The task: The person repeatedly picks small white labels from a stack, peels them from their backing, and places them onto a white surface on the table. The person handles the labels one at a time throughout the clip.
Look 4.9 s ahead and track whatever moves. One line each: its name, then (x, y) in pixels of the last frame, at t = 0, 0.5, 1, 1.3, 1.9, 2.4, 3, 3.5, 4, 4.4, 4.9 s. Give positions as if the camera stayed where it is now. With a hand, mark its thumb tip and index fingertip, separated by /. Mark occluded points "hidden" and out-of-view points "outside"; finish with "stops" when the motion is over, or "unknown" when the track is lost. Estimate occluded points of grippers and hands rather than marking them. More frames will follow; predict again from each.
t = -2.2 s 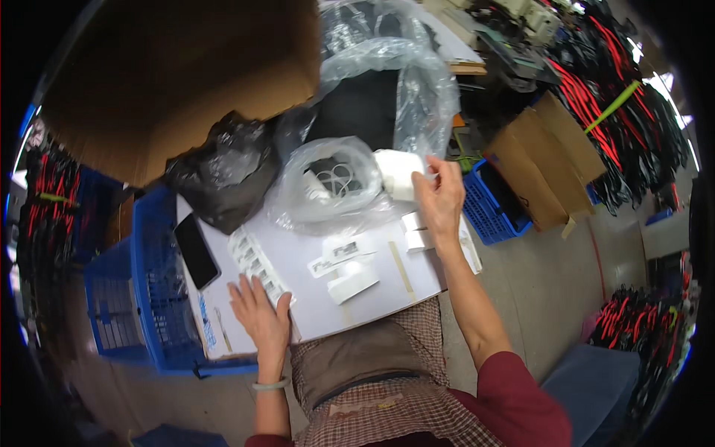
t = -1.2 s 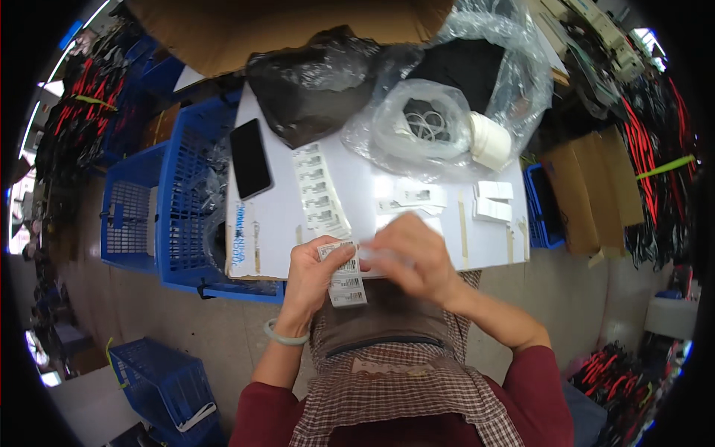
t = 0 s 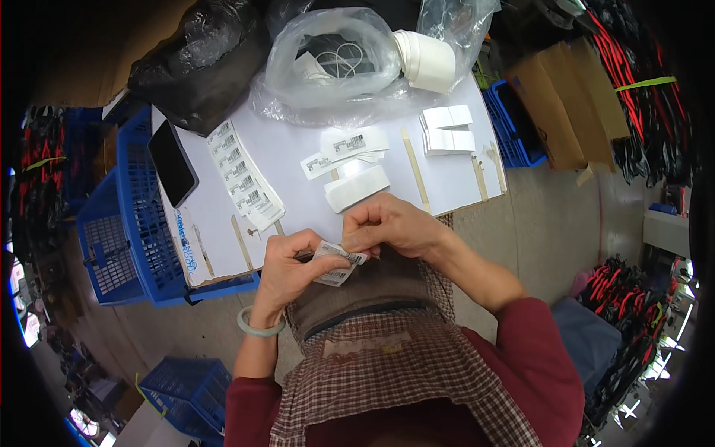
strip of barcode labels: (338, 264) (344, 262) (347, 257) (337, 253) (328, 246) (333, 243) (309, 203) (324, 227) (324, 246) (324, 254) (326, 255)
white tag with barcode sticker: hidden hidden hidden hidden (351, 193) (350, 192) (344, 142) (352, 142) stops
left hand: (344, 261)/(333, 258) (349, 265)/(340, 257) (351, 245)/(344, 232) (343, 242)/(339, 234) (339, 203)/(331, 219) (345, 198)/(333, 219) (330, 156)/(317, 174) (323, 210)/(323, 193) (331, 210)/(327, 223) (340, 204)/(329, 223) (346, 198)/(333, 222)
right hand: (345, 243)/(352, 252) (349, 246)/(359, 258) (368, 229)/(368, 220) (386, 211)/(391, 198) (366, 185)/(372, 183) (363, 184)/(370, 183) (352, 140)/(371, 129) (341, 201)/(342, 187) (374, 181)/(379, 179) (368, 186)/(376, 184) (365, 184)/(372, 183)

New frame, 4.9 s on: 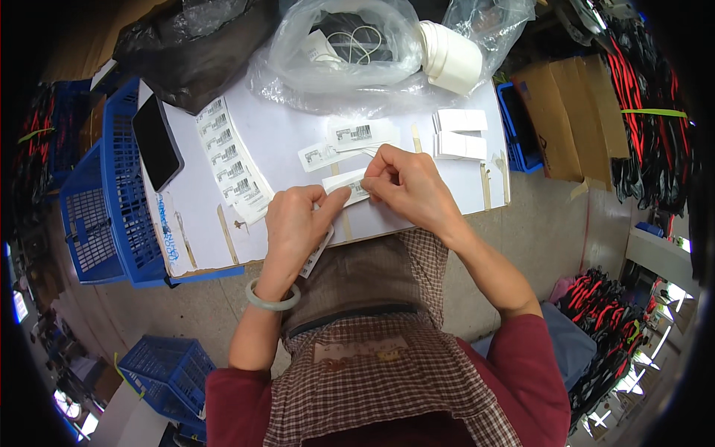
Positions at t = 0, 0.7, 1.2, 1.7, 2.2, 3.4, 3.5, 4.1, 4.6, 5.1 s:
strip of barcode labels: (317, 253) (299, 207) hidden hidden hidden (326, 272) (308, 252) (312, 251) (317, 253) (310, 175)
white tag with barcode sticker: (353, 188) (358, 134) (358, 134) (358, 134) (358, 134) (358, 134) (358, 134) (358, 134) (358, 134) hidden
white tag with barcode sticker: hidden hidden hidden hidden hidden hidden (364, 194) (346, 198) (346, 195) (351, 126)
left hand: (344, 193)/(327, 216) (332, 162)/(306, 183) (339, 214)/(317, 204) (342, 218)/(318, 207) (337, 216)/(320, 211) (331, 252)/(325, 241) (322, 238)/(320, 231) (325, 208)/(321, 226) (336, 201)/(323, 217) (338, 138)/(317, 152)
right hand: (366, 181)/(374, 180) (370, 179)/(380, 148) (361, 208)/(345, 170) (383, 213)/(377, 160) (354, 212)/(338, 187) (380, 215)/(384, 206) (382, 197)/(384, 195) (358, 194)/(366, 195) (357, 191)/(364, 191) (363, 126)/(388, 121)

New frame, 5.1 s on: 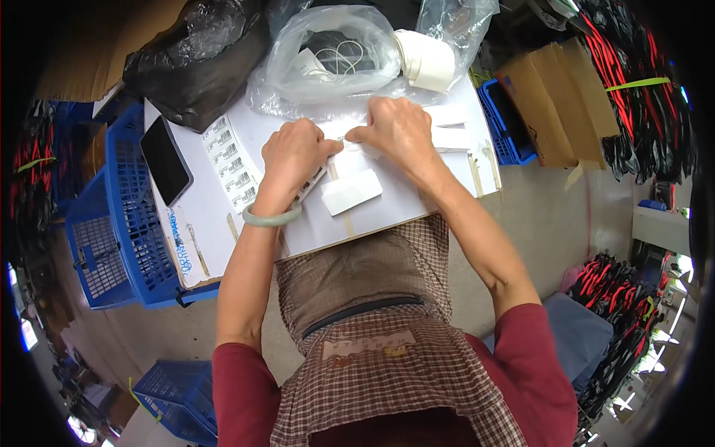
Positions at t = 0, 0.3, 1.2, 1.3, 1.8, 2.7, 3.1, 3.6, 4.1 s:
strip of barcode labels: (313, 182) (318, 202) (285, 197) (286, 196) (317, 249) (327, 244) (314, 188) (318, 202) (298, 243)
white tag with barcode sticker: hidden hidden (325, 167) (320, 170) (360, 186) (351, 196) (341, 137) (352, 141) (352, 141)
left hand: (335, 146)/(317, 160) (324, 158)/(329, 153) (346, 218)/(325, 212) (346, 217)/(324, 212) (330, 215)/(322, 223) (339, 202)/(326, 222) (332, 147)/(312, 162) (315, 192)/(317, 170) (309, 229)/(310, 222)
right hand: (356, 133)/(379, 127) (332, 177)/(335, 161) (376, 208)/(346, 169) (373, 208)/(341, 173) (373, 196)/(369, 180) (362, 191)/(368, 192) (353, 137)/(371, 134) (329, 192)/(329, 176) (372, 191)/(376, 189)

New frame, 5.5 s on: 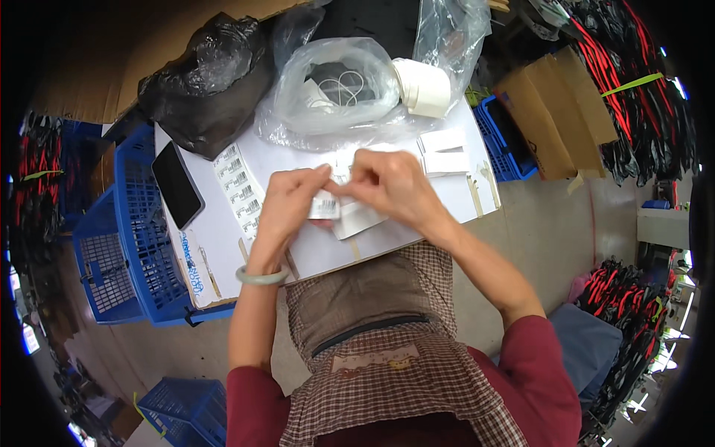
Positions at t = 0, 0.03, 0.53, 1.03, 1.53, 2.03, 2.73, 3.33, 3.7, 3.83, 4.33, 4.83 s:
strip of barcode labels: (324, 206) (320, 203) (311, 241) (271, 244) (274, 239) (273, 175) (444, 52) hidden hidden hidden hidden hidden
strip of barcode labels: (239, 188) (239, 188) (239, 188) (239, 188) (239, 188) (239, 188) (239, 188) (239, 188) (224, 216) (238, 229) (275, 231) (317, 305)
white tag with barcode sticker: hidden hidden hidden (354, 220) (355, 221) (358, 171) (365, 165) stops
left hand: (336, 175)/(331, 192) (329, 175)/(333, 189) (319, 241)/(322, 235) (339, 234)/(337, 245) (343, 227)/(338, 247) (341, 185)/(325, 206) (362, 214)/(354, 179) (295, 235)/(249, 213) (257, 267)/(264, 258) (257, 254)/(280, 252) (267, 253)/(294, 249) (335, 274)/(340, 270)
right hand: (346, 188)/(357, 174) (340, 197)/(350, 183) (342, 235)/(342, 224) (370, 217)/(374, 216) (368, 216)/(373, 216) (368, 169)/(375, 169) (458, 76)/(456, 66) (344, 144)/(352, 102) (283, 237)/(272, 232) (291, 250)/(281, 245) (311, 265)/(302, 250) (331, 265)/(334, 251)

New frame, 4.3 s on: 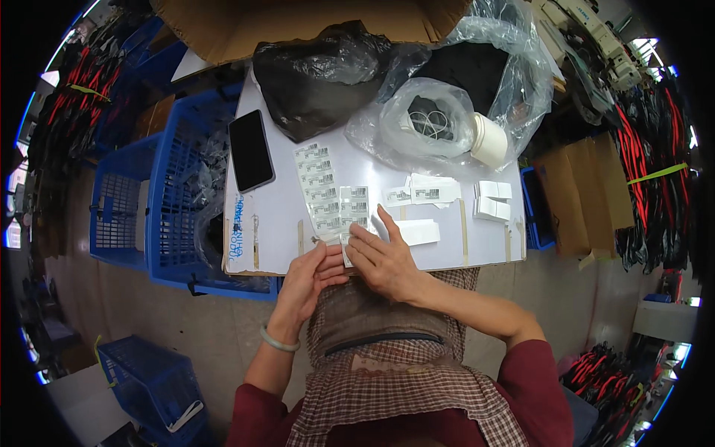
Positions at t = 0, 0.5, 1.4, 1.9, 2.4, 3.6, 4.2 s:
strip of barcode labels: (354, 218) (369, 287) (403, 281) (401, 292) (365, 280) (368, 232) (375, 261)
white tag with barcode sticker: hidden hidden hidden hidden (407, 237) (421, 185) (434, 189)
left hand: (319, 242)/(341, 248) (384, 274)/(387, 274) (399, 283)/(397, 272) (401, 283)/(398, 269) (389, 243)/(380, 253) (408, 191)/(393, 205) (378, 243)/(375, 237)
right hand: (356, 265)/(354, 249) (392, 262)/(397, 251) (407, 273)/(406, 279) (420, 279)/(424, 268) (420, 237)/(423, 237) (421, 200)/(435, 194) (425, 220)/(431, 214)

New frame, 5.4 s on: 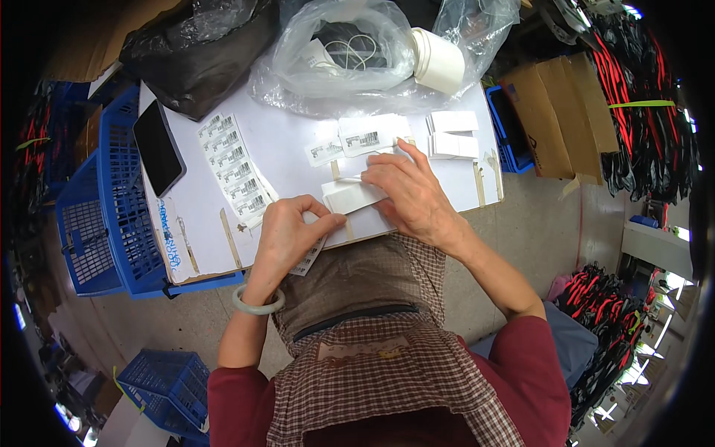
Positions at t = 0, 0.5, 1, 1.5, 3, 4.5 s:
strip of barcode labels: (309, 255) (313, 253) (315, 255) (310, 187) (326, 277) (321, 251)
white tag with barcode sticker: (352, 192) (347, 199) (349, 197) (354, 132) (364, 138) (364, 138)
left hand: (333, 215)/(325, 224) (330, 207)/(321, 220) (337, 203)/(323, 219) (341, 147)/(321, 161) (339, 267)/(338, 262) (334, 214)/(327, 228)
right hand: (383, 199)/(367, 177) (362, 195)/(372, 195) (363, 191)/(371, 193) (371, 133)/(389, 127) (411, 260)/(398, 248) (374, 192)/(384, 128)

